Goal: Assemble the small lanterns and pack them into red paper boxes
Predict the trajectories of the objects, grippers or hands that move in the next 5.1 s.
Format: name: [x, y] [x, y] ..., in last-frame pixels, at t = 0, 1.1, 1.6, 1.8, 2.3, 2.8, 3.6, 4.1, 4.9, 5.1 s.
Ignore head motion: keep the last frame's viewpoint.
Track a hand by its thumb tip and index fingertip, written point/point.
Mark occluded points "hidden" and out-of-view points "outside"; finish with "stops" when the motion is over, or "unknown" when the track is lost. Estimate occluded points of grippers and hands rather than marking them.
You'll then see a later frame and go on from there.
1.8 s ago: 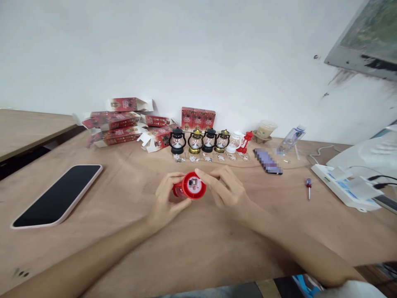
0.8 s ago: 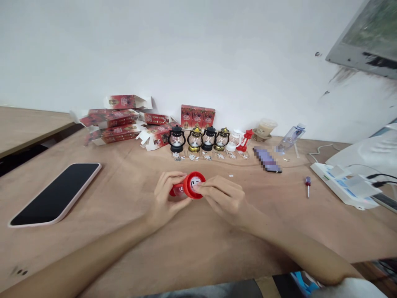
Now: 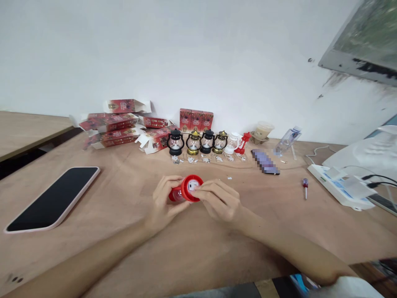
red mini lantern: [188, 190] [188, 191] [190, 192] [191, 195] [192, 198] [191, 200] [192, 203] [191, 203] [192, 203] [189, 195]
small white battery cover: [194, 187] [193, 189] [195, 190] [195, 194] [195, 197] [194, 199] [201, 199] [197, 220] [200, 203] [209, 187]
tiny black switch piece: hidden hidden hidden hidden hidden hidden [189, 203] [189, 203] [189, 203] [187, 193]
left hand: [190, 197]/[184, 186] [190, 200]/[186, 187] [190, 200]/[188, 186] [193, 203]/[190, 188] [194, 204]/[188, 193] [195, 206]/[191, 188] [198, 212]/[194, 188] [197, 213]/[193, 190] [197, 211]/[193, 190] [194, 205]/[189, 183]
right hand: [202, 194]/[192, 196] [201, 193]/[192, 194] [201, 199]/[192, 197] [202, 205]/[193, 202] [199, 210]/[195, 208] [207, 219]/[196, 214] [209, 209]/[204, 212] [210, 224]/[198, 227] [206, 210]/[201, 211] [214, 196]/[211, 196]

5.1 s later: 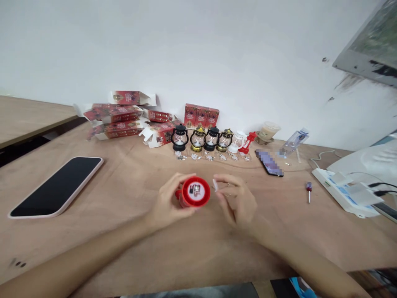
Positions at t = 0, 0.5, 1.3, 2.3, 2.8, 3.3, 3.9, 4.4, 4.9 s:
red mini lantern: [194, 192] [185, 197] [188, 203] [198, 211] [199, 209] [200, 205] [198, 198] [187, 190] [176, 183]
small white battery cover: [215, 185] [213, 200] hidden [216, 199] stops
tiny black switch piece: [191, 190] [195, 191] [201, 195] [213, 188] hidden hidden hidden [208, 199] [208, 199]
left hand: [198, 202]/[194, 180] [183, 195]/[194, 193] [186, 207]/[201, 199] [181, 231]/[203, 198] [184, 226]/[203, 197] [196, 221]/[206, 193] [198, 208]/[199, 186] unknown
right hand: [220, 194]/[217, 194] [214, 191]/[213, 192] [206, 195]/[207, 201] [218, 190]/[217, 192] [211, 198]/[210, 200] [223, 212]/[217, 206] [220, 203]/[215, 195] unknown

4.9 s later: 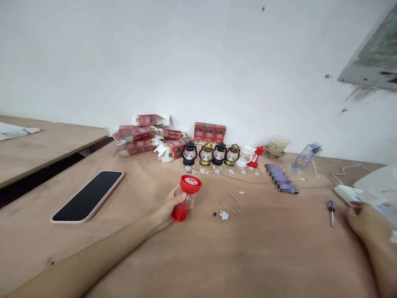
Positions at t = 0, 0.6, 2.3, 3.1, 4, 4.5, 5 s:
red mini lantern: [185, 196] [199, 221] [199, 213] [199, 213] [196, 205] [190, 198] [191, 200]
left hand: [187, 193]/[192, 194] [200, 244]/[202, 208] [204, 234]/[203, 201] [203, 235]/[202, 201] [202, 220]/[199, 195] [198, 208]/[195, 192] [197, 209]/[195, 192]
right hand: [345, 207]/[345, 209] [337, 206]/[335, 207] stops

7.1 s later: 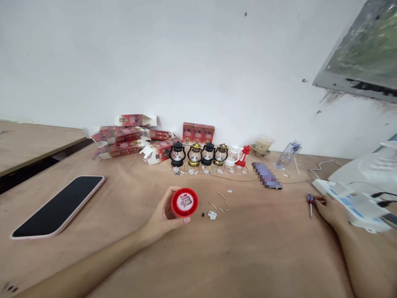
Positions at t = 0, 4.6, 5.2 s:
red mini lantern: [183, 204] [182, 208] [182, 212]
left hand: [191, 217]/[184, 196] [180, 221]/[186, 194] [183, 230]/[179, 189]

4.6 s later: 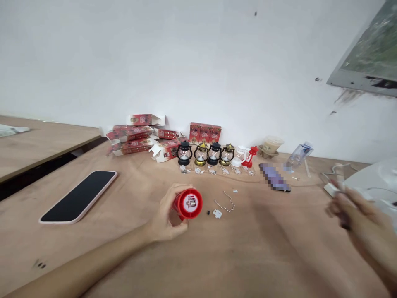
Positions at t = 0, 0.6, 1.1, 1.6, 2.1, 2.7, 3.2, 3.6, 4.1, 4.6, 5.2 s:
red mini lantern: [189, 204] [189, 208] [191, 210] [188, 210] [189, 212] [189, 218] [187, 212] [187, 214] [185, 213] [186, 209] [184, 206]
clear-handled screwdriver: hidden [236, 210] [229, 210] [231, 204] [231, 200] [232, 206] [228, 201] [229, 201] [221, 196] [230, 208] [228, 206]
left hand: [186, 216]/[193, 190] [189, 225]/[186, 186] [192, 227]/[188, 188] [189, 225]/[191, 199] [186, 223]/[197, 198] [185, 231]/[196, 208] [185, 225]/[195, 205] [187, 226]/[194, 208] [184, 228]/[190, 210] [186, 226]/[187, 205] [182, 218]/[189, 204]

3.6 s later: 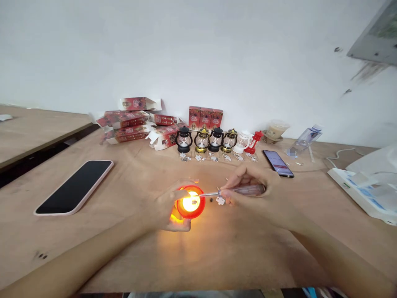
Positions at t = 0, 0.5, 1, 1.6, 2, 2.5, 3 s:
red mini lantern: [189, 204] [186, 202] [188, 199] [185, 196] [187, 194] [185, 191] [188, 191]
clear-handled screwdriver: [234, 191] [226, 186] [236, 199] [234, 196] [233, 193] [226, 186] [211, 172]
left hand: [189, 215]/[196, 198] [186, 217]/[191, 200] [188, 215]/[188, 196] [184, 207]/[191, 194] [185, 205]/[191, 193] [187, 199]/[191, 182] [188, 198]/[189, 181]
right hand: [221, 193]/[229, 192] [217, 190]/[228, 183] [229, 197]/[233, 199] [224, 194]/[231, 198] [223, 193]/[228, 194] [208, 184]/[218, 188] [194, 177]/[202, 178]

